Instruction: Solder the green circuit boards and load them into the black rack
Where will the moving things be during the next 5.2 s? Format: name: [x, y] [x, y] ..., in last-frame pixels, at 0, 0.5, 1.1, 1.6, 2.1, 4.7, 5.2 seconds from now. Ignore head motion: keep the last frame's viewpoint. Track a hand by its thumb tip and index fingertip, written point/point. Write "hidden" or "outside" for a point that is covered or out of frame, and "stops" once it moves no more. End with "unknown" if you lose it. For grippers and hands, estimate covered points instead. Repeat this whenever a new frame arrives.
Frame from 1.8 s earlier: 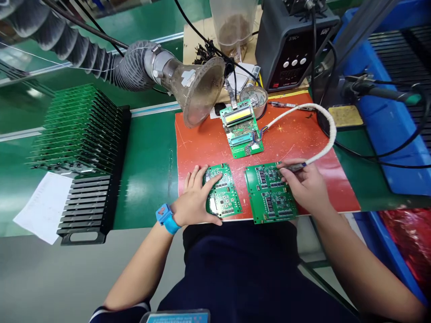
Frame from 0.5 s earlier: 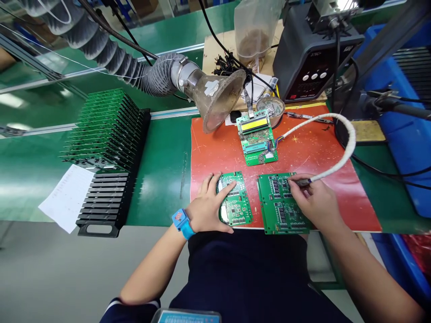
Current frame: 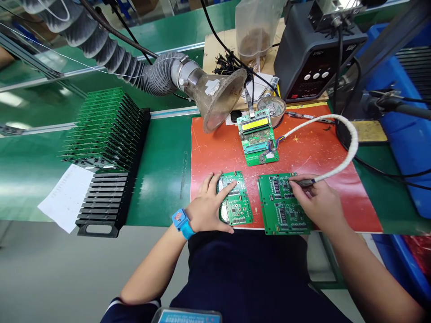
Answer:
left hand: [232, 235]/[235, 182] [251, 237]/[244, 182] [276, 236]/[278, 218] [279, 238]/[277, 219] [280, 238]/[277, 220] unknown

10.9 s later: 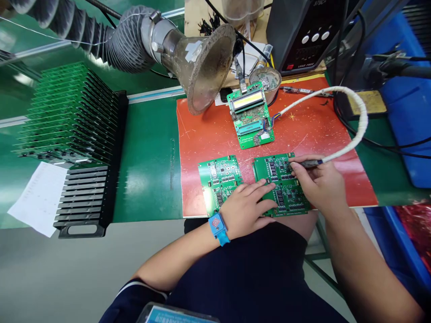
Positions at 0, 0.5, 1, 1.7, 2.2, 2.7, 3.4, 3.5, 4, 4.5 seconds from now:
probe pen with white wrapped cable: [312, 163] [305, 160] [306, 162] [305, 159] [304, 158] [307, 158] [314, 160] [318, 161] [318, 166] [318, 166]
right hand: [292, 165]/[294, 161] [289, 163]/[290, 161] [289, 164]/[289, 161] [287, 162]/[291, 162] [288, 162]/[291, 162] [288, 161]/[291, 161] [292, 162]/[292, 160] [296, 164]/[295, 159] [297, 166]/[296, 167] [296, 166]/[295, 170]

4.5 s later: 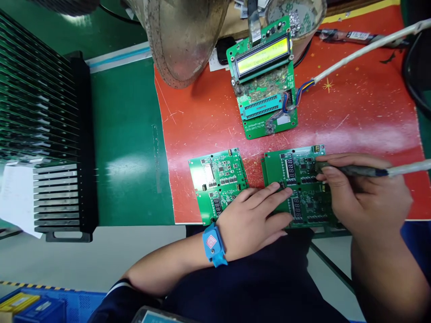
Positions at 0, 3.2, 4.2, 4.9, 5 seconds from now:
probe pen with white wrapped cable: [364, 171] [334, 163] [368, 208] [353, 214] [354, 213]
green circuit board: [220, 185] [11, 184] [6, 171] stops
left hand: [287, 232]/[287, 218] [56, 163]/outside [258, 225]/[257, 189] [287, 234]/[285, 212] [287, 234]/[285, 212]
right hand: [326, 168]/[322, 171] [317, 170]/[313, 162] [335, 206]/[330, 195] [325, 210]/[323, 201] [325, 209]/[323, 201]

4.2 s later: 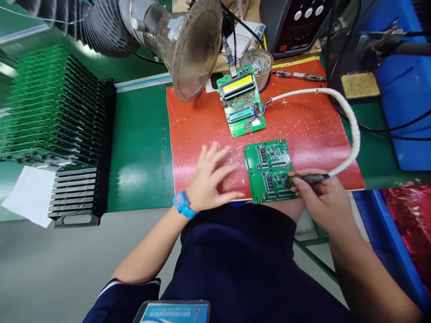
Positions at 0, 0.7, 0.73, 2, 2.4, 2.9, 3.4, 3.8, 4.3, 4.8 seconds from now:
probe pen with white wrapped cable: [315, 178] [306, 182] [306, 182] [307, 181] [309, 181] [307, 180] [316, 182] [317, 186] [313, 189] [308, 190]
left hand: [241, 195]/[238, 166] [265, 206]/[264, 191] [265, 206]/[264, 191] [281, 207]/[271, 161] [277, 203]/[271, 162] [276, 202]/[272, 161] stops
right hand: [294, 179]/[293, 174] [288, 182]/[288, 178] [287, 182]/[288, 179] [288, 183]/[289, 179] [290, 181]/[290, 178] [290, 182]/[291, 179] [294, 183]/[294, 178] [294, 185]/[294, 181] [292, 185]/[293, 183] [288, 186]/[291, 183]

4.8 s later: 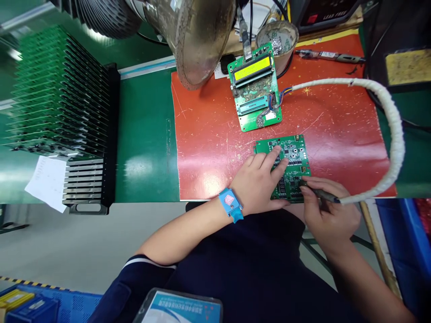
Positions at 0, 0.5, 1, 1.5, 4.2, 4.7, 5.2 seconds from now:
probe pen with white wrapped cable: [327, 196] [335, 192] [330, 186] [330, 187] [321, 186] stops
left hand: [285, 201]/[286, 160] [285, 202]/[286, 160] [286, 202]/[286, 160] [287, 203]/[285, 161] [290, 208]/[293, 148] stops
right hand: [302, 189]/[307, 186] [309, 187]/[309, 185] [306, 185]/[306, 180] [306, 185]/[307, 181] [302, 189]/[300, 180] stops

